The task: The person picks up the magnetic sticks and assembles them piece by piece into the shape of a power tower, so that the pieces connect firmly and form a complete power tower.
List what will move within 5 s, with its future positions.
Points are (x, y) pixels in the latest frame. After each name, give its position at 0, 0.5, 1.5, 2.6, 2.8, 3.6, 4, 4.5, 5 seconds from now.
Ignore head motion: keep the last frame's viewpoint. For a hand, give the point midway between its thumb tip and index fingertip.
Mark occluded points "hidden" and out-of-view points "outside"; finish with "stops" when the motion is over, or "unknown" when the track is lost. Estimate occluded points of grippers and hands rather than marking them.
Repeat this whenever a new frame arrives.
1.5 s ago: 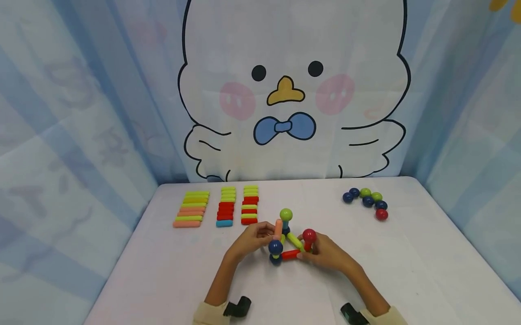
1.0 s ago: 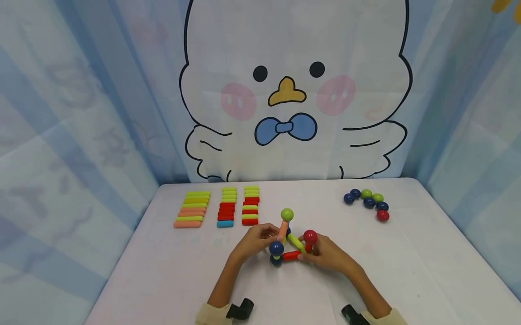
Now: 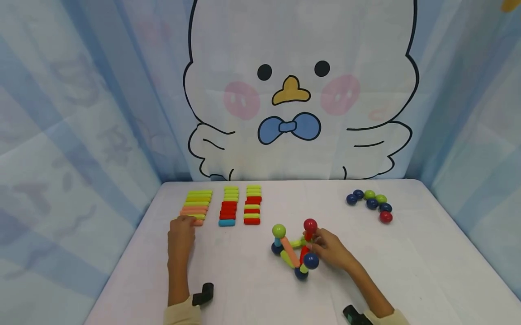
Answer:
magnetic stick and ball tower: (296, 250) (296, 247) (291, 244) (290, 243) (290, 241) (289, 250) (289, 247) (284, 247) (283, 246)
long orange magnetic stick: (289, 251) (289, 251) (287, 250) (287, 250) (288, 250) (298, 252) (299, 247) (294, 244) (294, 244)
long orange magnetic stick: (195, 223) (196, 225) (280, 225) (284, 230) (283, 228) (278, 247) (280, 248) stops
long yellow-green magnetic stick: (198, 217) (198, 217) (198, 217) (198, 217) (198, 217) (197, 226) (239, 215) (269, 221) (278, 227)
left hand: (197, 222) (196, 226) (278, 230) (280, 225) (262, 218) (198, 228) (241, 211) (269, 222) (276, 226)
right hand: (308, 238) (310, 244) (300, 248) (298, 247) (297, 247) (302, 245) (306, 240) (298, 250) (293, 249)

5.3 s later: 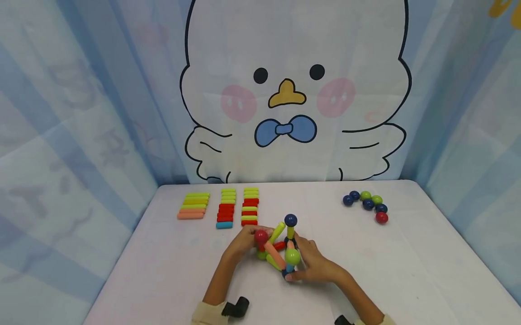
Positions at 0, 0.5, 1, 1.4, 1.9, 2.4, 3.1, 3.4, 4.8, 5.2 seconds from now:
long orange magnetic stick: (291, 246) (288, 237) (286, 234) (286, 233) (286, 234) (286, 234) (287, 234) (287, 234) hidden hidden
short blue magnetic stick: (224, 226) (224, 226) (226, 228) (254, 217) (269, 224) stops
short red magnetic stick: (249, 223) (249, 223) (249, 223) hidden hidden hidden (250, 230) (252, 231) (278, 232) (281, 239)
left hand: (274, 229) (264, 222) (232, 228) (255, 213) (268, 218) (262, 215) (253, 232) (255, 233) (280, 233) (281, 238)
right hand: (289, 249) (292, 248) (290, 248) (287, 244) (288, 244) (289, 246) (288, 244) (288, 243) (298, 238) (296, 239)

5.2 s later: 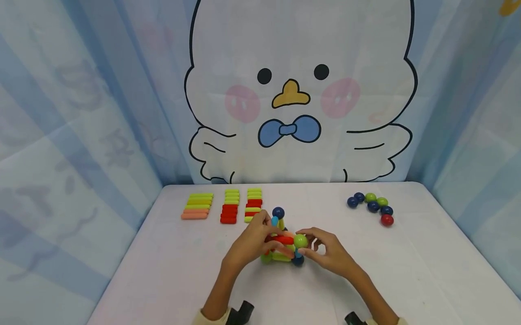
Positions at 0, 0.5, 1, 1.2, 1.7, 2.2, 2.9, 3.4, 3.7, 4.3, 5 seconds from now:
magnetic stick and ball tower: (282, 241) (281, 240) (281, 240) (281, 242) (280, 260) (281, 260) (282, 260) (282, 259) (282, 260) (282, 257) (289, 243)
long orange magnetic stick: hidden (288, 234) (288, 234) (287, 235) (281, 248) (282, 247) (283, 246) (284, 246) (283, 246) (283, 247) hidden
long orange magnetic stick: (284, 252) (282, 250) (282, 250) (283, 251) (290, 267) (291, 267) hidden hidden hidden (290, 266) (291, 253)
short blue magnetic stick: (274, 222) (272, 226) (271, 226) (271, 228) (269, 255) (270, 255) (274, 253) (274, 254) (273, 254) (272, 251) (280, 231)
short red magnetic stick: (284, 240) (282, 240) (282, 240) (282, 241) (290, 255) (291, 254) (291, 254) (291, 254) (291, 253) (290, 255) (292, 243)
short yellow-green magnetic stick: (248, 219) (248, 219) (254, 222) (256, 223) (258, 213) (267, 226) (276, 226) (283, 236) (284, 238) (284, 238) (296, 228)
left hand: (284, 239) (256, 220) (258, 233) (259, 236) (258, 215) (269, 227) (275, 229) (281, 234) (280, 236) (263, 220) (227, 220)
right hand: (299, 241) (297, 255) (292, 251) (294, 253) (301, 256) (303, 256) (301, 254) (299, 252) (300, 253) (296, 258) (301, 254)

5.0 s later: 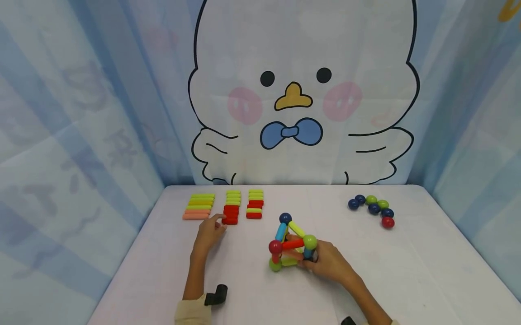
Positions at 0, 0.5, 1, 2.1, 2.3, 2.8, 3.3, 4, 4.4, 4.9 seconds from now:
magnetic stick and ball tower: (291, 245) (294, 238) stops
long orange magnetic stick: (292, 255) (294, 248) (294, 247) (294, 246) (293, 246) (294, 244) (294, 244) hidden hidden hidden
short blue magnetic stick: (281, 232) (285, 224) (285, 223) (286, 222) (285, 222) (286, 222) (286, 221) hidden hidden hidden
short red magnetic stick: (293, 245) (295, 237) (294, 236) (294, 236) (293, 236) (295, 234) (295, 234) hidden hidden hidden
short yellow-green magnetic stick: (297, 230) (301, 224) stops
short red magnetic stick: (230, 222) (229, 226) (248, 217) (295, 200) stops
short red magnetic stick: (254, 216) (254, 216) (254, 216) (254, 216) (254, 216) (258, 215) (266, 212) (316, 220) (317, 222) (315, 224)
left hand: (229, 221) (235, 226) (253, 219) (298, 201) (296, 198) (263, 216) (270, 215) (319, 220) (319, 222) (314, 218)
right hand: (302, 256) (304, 251) (305, 251) (304, 250) (304, 251) (304, 249) stops

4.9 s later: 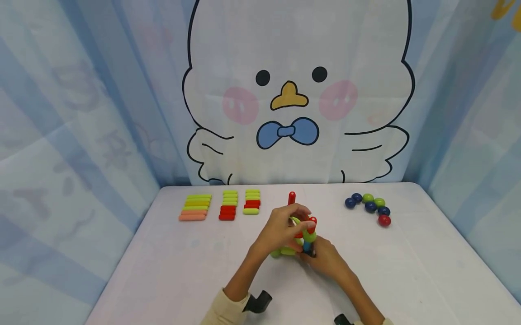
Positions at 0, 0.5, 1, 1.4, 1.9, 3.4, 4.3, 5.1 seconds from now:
long orange magnetic stick: hidden (291, 244) (291, 244) (291, 244) (292, 244) (293, 246) (293, 245) (302, 252)
short red magnetic stick: hidden (292, 234) (292, 234) (292, 234) (293, 234) (293, 235) (293, 235) (303, 242)
short red magnetic stick: (291, 199) (292, 200) (292, 200) (292, 200) (292, 200) (292, 201) (292, 201) (286, 210)
short red magnetic stick: (226, 218) (230, 221) (234, 224) (266, 215) (274, 223) (275, 225) (275, 225) (287, 241)
red magnetic ball: (384, 220) (384, 220) (384, 220) (384, 220) (384, 220) (332, 196) (293, 189) (287, 198)
left hand: (311, 218) (238, 213) (238, 224) (269, 216) (277, 221) (281, 232) (279, 231) (283, 237)
right hand: (302, 246) (302, 249) (302, 251) (303, 251) (303, 252) (329, 195) (293, 188) (344, 204)

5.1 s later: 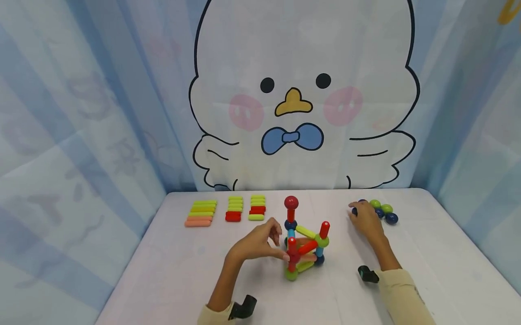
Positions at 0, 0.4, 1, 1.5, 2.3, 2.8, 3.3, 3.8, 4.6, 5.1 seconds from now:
magnetic stick and ball tower: (303, 244) (304, 244) (306, 242) (307, 241) (307, 242) (303, 236) (299, 235) stops
short blue magnetic stick: (291, 234) (292, 236) (296, 238) (298, 238) (300, 241) (302, 239) (300, 239) stops
short red magnetic stick: (309, 247) (311, 247) (315, 242) (316, 241) (319, 239) (311, 227) (309, 228) stops
short yellow-green magnetic stick: (306, 232) (307, 231) (308, 227) (308, 227) (306, 228) (296, 224) (292, 225) stops
short red magnetic stick: (291, 215) (291, 215) (292, 216) (291, 216) (289, 220) (284, 227) (282, 229) stops
short red magnetic stick: (324, 230) (325, 227) (327, 220) (327, 220) (324, 218) (306, 206) (300, 206) stops
short red magnetic stick: (292, 246) (297, 247) (306, 245) (309, 245) (314, 247) (321, 234) (318, 232) stops
red magnetic ball: (291, 203) (291, 203) (291, 203) (291, 203) (289, 207) (284, 214) (281, 216) stops
dark blue magnetic ball: (355, 211) (348, 217) (338, 201) (330, 207) (327, 205) (308, 193) (301, 193) stops
dark blue magnetic ball: (392, 218) (392, 218) (392, 218) (392, 218) (392, 218) (392, 220) (385, 213) (335, 209) (317, 220) (317, 219)
left hand: (288, 242) (293, 229) (298, 228) (300, 229) (298, 229) (297, 228) (296, 226) (295, 225) (286, 233) (219, 223)
right hand: (350, 209) (343, 215) (334, 200) (329, 204) (392, 206) (388, 217) (381, 207) (335, 208) (325, 209) (314, 221)

